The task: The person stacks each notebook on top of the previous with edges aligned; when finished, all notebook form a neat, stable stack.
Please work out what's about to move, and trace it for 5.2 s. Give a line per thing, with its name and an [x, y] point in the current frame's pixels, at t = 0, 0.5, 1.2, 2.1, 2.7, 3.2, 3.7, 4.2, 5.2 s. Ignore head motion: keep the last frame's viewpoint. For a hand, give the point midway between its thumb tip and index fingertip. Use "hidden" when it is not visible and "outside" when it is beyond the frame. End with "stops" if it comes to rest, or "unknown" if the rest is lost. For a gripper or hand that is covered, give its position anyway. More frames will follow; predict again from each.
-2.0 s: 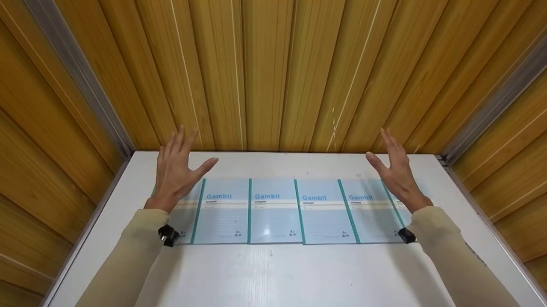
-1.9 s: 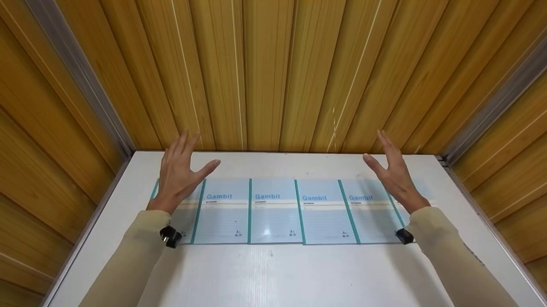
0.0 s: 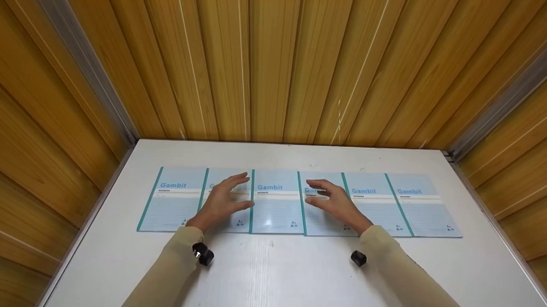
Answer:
light blue Gambit notebook: [277, 200] [277, 200] [276, 201] [277, 204] [276, 210] stops
left hand: [256, 194] [262, 207] [263, 215] [263, 221] [263, 227] [263, 230] [255, 231] [254, 239] [253, 241]
right hand: [311, 193] [303, 205] [300, 214] [300, 220] [301, 226] [302, 228] [307, 230] [310, 239] [308, 243]

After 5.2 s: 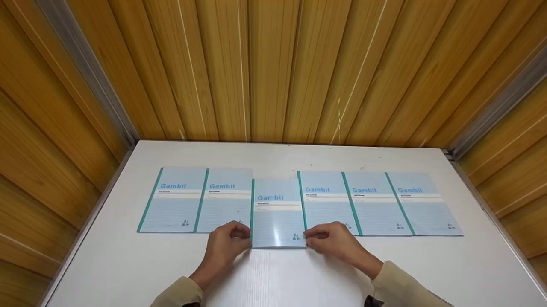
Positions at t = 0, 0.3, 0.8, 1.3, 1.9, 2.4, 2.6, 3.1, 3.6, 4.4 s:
light blue Gambit notebook: [278, 212] [278, 212] [278, 212] [278, 211] [278, 210] [279, 207] [280, 205] [288, 194] [302, 186] [319, 192]
left hand: [254, 241] [252, 238] [256, 237] [259, 237] [258, 232] [260, 231] [262, 231] [270, 220] [284, 211] [302, 217]
right hand: [309, 242] [310, 240] [311, 240] [309, 239] [306, 236] [309, 232] [311, 230] [319, 221] [332, 213] [348, 216]

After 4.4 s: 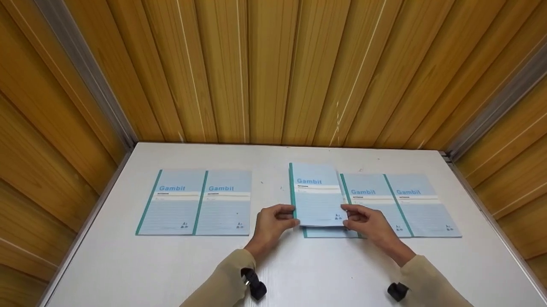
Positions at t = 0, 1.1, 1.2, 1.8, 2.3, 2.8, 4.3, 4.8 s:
left hand: [301, 219] [309, 228] [308, 229] [307, 231] [310, 232] [302, 228] stops
right hand: [347, 218] [356, 224] [356, 224] [357, 225] [356, 226] [351, 223] [347, 232] [346, 232]

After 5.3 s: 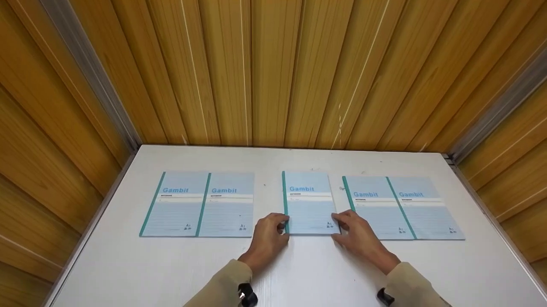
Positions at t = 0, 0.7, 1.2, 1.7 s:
light blue Gambit notebook: [309, 202] [299, 199] stops
left hand: [292, 230] [280, 226] stops
right hand: [337, 230] [325, 225] [325, 225] [320, 220]

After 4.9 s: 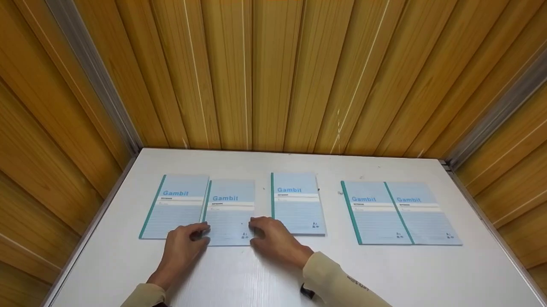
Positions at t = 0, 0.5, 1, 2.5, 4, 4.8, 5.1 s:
light blue Gambit notebook: [230, 211] [230, 212] [230, 213] [234, 209] [270, 194] [291, 196] [295, 197]
left hand: [213, 237] [208, 240] [209, 240] [214, 230] [249, 217] [270, 217] [276, 218]
right hand: [255, 235] [255, 235] [257, 241] [264, 228] [298, 219] [319, 218] [324, 220]

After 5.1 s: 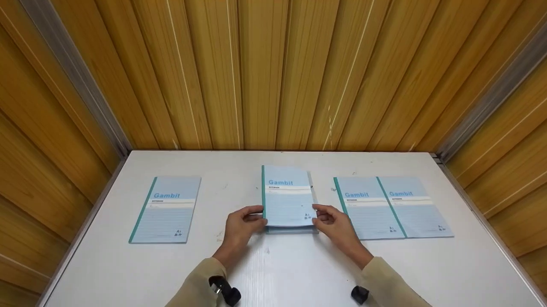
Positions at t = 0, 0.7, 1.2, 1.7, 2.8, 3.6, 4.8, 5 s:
left hand: [269, 217] [274, 224] [273, 229] [272, 228] [271, 229] [271, 230] [227, 226] [218, 225]
right hand: [317, 217] [320, 222] [320, 225] [319, 226] [319, 229] [319, 228] [282, 216] [272, 216]

